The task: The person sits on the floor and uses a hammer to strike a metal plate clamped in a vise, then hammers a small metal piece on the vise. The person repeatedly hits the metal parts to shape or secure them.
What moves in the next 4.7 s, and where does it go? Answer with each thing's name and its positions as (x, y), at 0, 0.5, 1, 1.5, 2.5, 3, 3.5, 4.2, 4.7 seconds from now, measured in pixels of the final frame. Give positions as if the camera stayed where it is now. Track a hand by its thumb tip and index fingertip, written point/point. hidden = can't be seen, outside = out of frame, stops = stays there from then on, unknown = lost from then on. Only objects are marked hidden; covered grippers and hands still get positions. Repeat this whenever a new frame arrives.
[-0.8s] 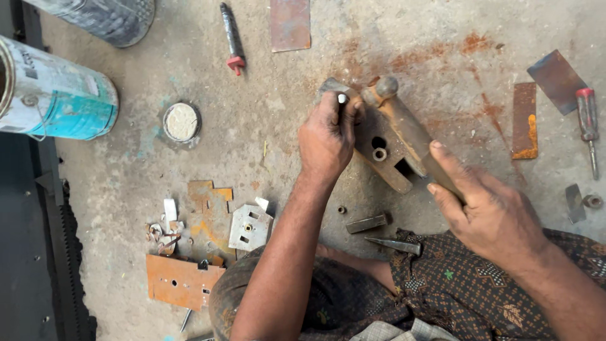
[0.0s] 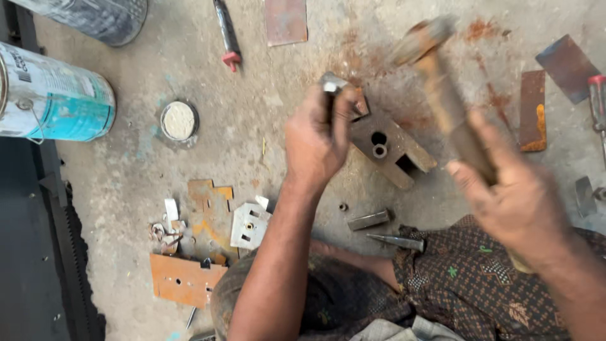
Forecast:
ball-peen hammer with wooden handle: (454, 118) (517, 92) (473, 110) (443, 116) (418, 105) (431, 102) (423, 102) (412, 117) (460, 98)
thin steel punch rod: (329, 95) (442, 217) stops
small rusty plate with three holes: (357, 104) (350, 102) (339, 124) (346, 111) (350, 104) (354, 103) (351, 102) (352, 100) (355, 116)
left hand: (350, 96)/(346, 98) (364, 141)/(356, 99) (331, 140)/(334, 142) (340, 111)/(344, 124) (341, 108)/(345, 118) (342, 106)/(345, 117) (342, 107)/(344, 115) (342, 108)/(341, 113) (338, 102)/(325, 110)
right hand: (454, 169)/(473, 114) (499, 146)/(541, 86) (468, 156)/(493, 104) (452, 166)/(462, 132) (452, 163)/(470, 148) (438, 142)/(459, 109) (443, 147)/(461, 128) (436, 152)/(453, 122) (456, 145)/(464, 140)

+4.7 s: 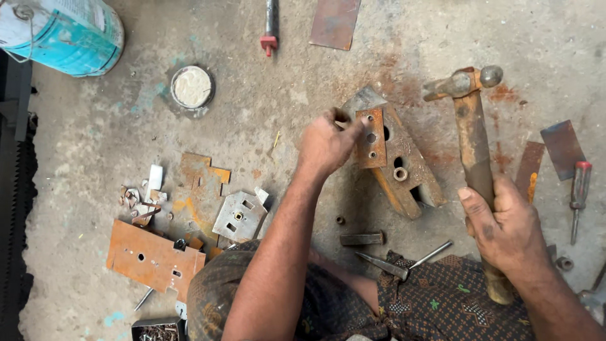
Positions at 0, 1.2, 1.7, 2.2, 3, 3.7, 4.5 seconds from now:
ball-peen hammer with wooden handle: (475, 152) (438, 134) (449, 139) (431, 139) (418, 141) (448, 155) (464, 148)
small rusty plate with three holes: (371, 138) (359, 114) (361, 112) (358, 112) (357, 112) (360, 112) (368, 130)
left hand: (364, 122)/(345, 124) (351, 116)/(346, 116) (351, 115)/(347, 114) (350, 116)/(346, 116) (351, 111)/(345, 116) (352, 110)/(347, 111) (367, 129)/(360, 132)
right hand: (463, 192)/(467, 189) (458, 188)/(473, 179) (454, 190)/(478, 160) (451, 194)/(467, 187) (444, 184)/(467, 171) (447, 183)/(471, 161) (461, 199)/(477, 182)

